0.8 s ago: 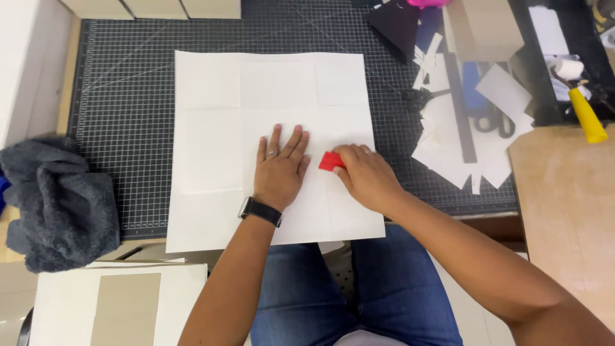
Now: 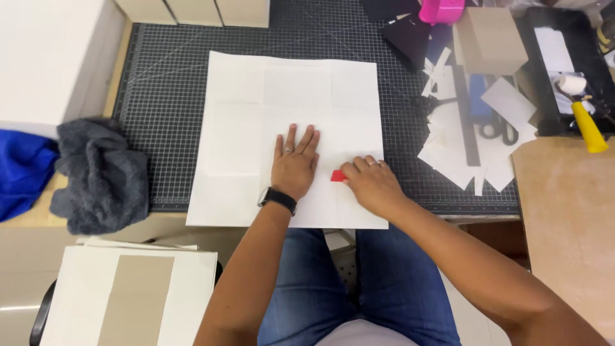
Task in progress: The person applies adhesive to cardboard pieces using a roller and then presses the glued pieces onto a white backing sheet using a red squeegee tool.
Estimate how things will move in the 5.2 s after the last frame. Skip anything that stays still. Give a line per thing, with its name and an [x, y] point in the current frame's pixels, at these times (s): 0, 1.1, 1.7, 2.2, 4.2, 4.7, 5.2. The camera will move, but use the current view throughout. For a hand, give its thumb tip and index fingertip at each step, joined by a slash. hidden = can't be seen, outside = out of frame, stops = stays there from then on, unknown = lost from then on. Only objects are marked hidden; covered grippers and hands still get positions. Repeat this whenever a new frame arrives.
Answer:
white sheet with cross-shaped cardboard backing: [290, 142] [275, 179] [20, 167] outside [66, 146] stops
red squeegee: [341, 176] [428, 148] [429, 147] [429, 147] hidden [430, 142] [426, 145]
white sheet with cardboard strip: [136, 302] [136, 302] [136, 302] [136, 302] [136, 302] [136, 302] [131, 323]
left hand: [316, 156]/[318, 133] [241, 244]/[242, 260] outside outside [179, 297]/[152, 299] [198, 286]/[188, 264] [199, 282]/[191, 258]
right hand: [346, 181]/[346, 174] [419, 152]/[434, 140] stops

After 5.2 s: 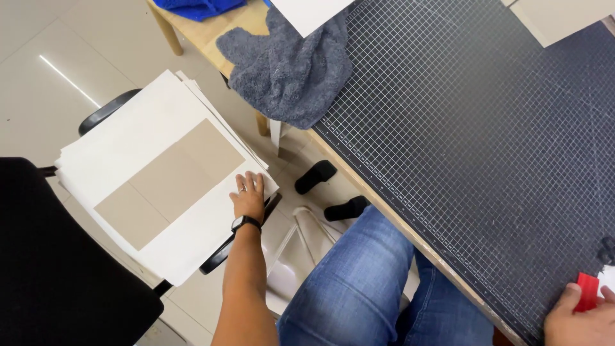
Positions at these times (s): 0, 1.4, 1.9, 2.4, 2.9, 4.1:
red squeegee: [587, 291] [591, 293] [588, 286] [597, 287] [598, 304] [598, 304]
white sheet with cardboard strip: [170, 184] outside [534, 223] [532, 192] [526, 185] [526, 185]
left hand: [250, 200]/[258, 175] outside [530, 240]/[551, 201] [544, 218]/[547, 181] [552, 220]/[555, 181] [552, 223]/[558, 182]
right hand: [573, 284]/[605, 290] [580, 289]/outside [582, 293]/[602, 297] [594, 292]/[614, 294] outside outside

